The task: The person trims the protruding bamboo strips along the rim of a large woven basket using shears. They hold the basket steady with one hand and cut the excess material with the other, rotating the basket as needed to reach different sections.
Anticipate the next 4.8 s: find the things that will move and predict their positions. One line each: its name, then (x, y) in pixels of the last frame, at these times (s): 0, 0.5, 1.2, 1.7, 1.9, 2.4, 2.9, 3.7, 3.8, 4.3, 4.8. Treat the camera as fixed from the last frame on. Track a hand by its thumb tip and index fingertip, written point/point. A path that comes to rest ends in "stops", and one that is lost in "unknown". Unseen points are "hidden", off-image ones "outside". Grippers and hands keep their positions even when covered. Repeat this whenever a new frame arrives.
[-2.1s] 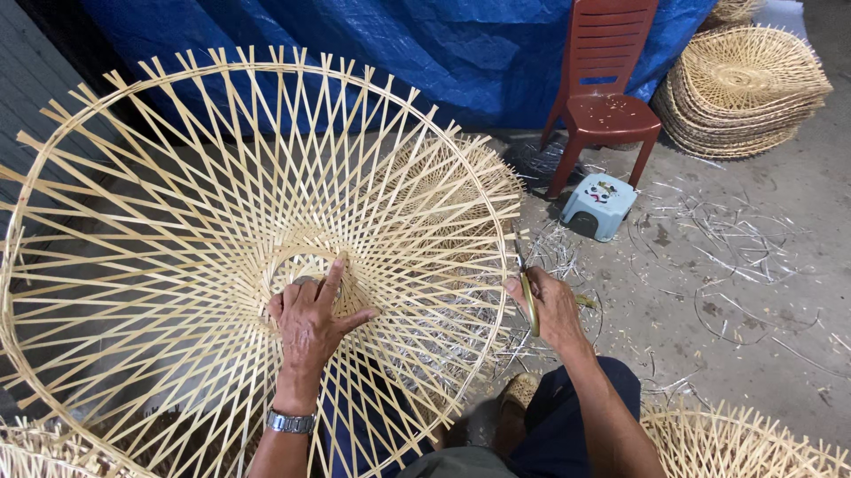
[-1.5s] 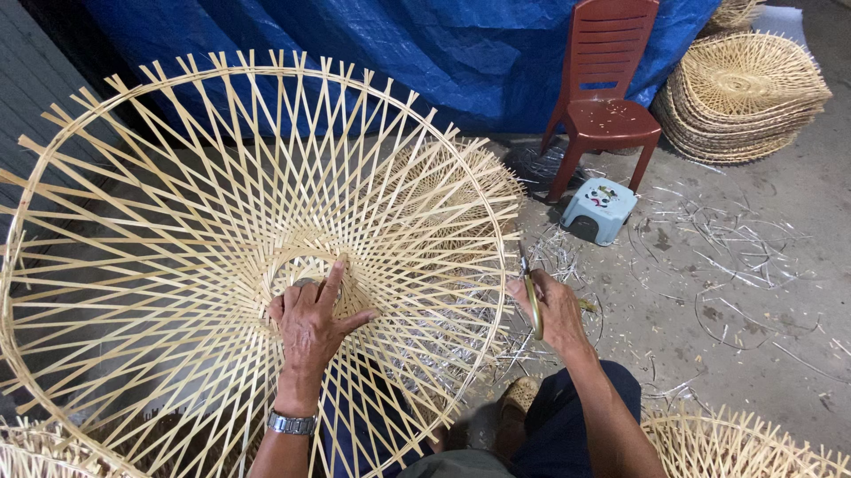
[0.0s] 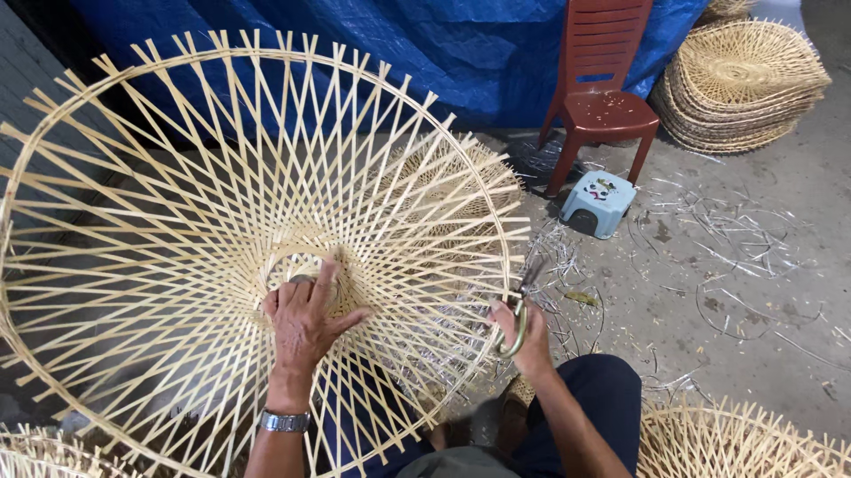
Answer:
brass-handled shears: (520, 305) (544, 332) (525, 311) (523, 311) (527, 314) (526, 309) (526, 307) (526, 302) stops
left hand: (371, 318)/(335, 260) (379, 297)/(329, 255) (380, 300)/(335, 249) (376, 302)/(335, 250) (374, 304)/(331, 251) (379, 310)/(340, 256) (376, 311)/(341, 254) stops
right hand: (493, 306)/(495, 311) (527, 329)/(530, 324) (509, 303)/(517, 320) (508, 309)/(517, 330) (510, 311)/(520, 328) (508, 304)/(520, 317) (508, 301)/(521, 322) (511, 298)/(522, 310) (509, 295)/(522, 308) (507, 292)/(524, 314) (506, 290)/(522, 315)

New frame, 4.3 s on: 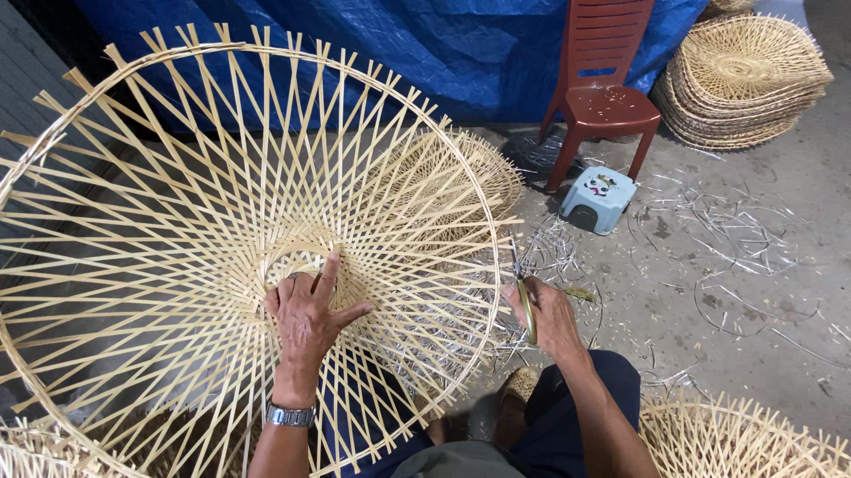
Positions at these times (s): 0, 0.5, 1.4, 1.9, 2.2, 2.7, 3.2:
brass-handled shears: (524, 292) (523, 292) (529, 283) (524, 288) (528, 302) (552, 306) (537, 293)
left hand: (373, 313)/(338, 254) (373, 313)/(338, 256) (374, 316)/(342, 256) (372, 316)/(341, 257) (373, 318)/(342, 260) (382, 296)/(337, 246) (384, 295)/(339, 241)
right hand: (505, 288)/(522, 310) (504, 286)/(520, 311) (508, 280)/(527, 294) (510, 290)/(522, 309) (503, 307)/(510, 307) (542, 299)/(536, 307) (520, 284)/(529, 298)

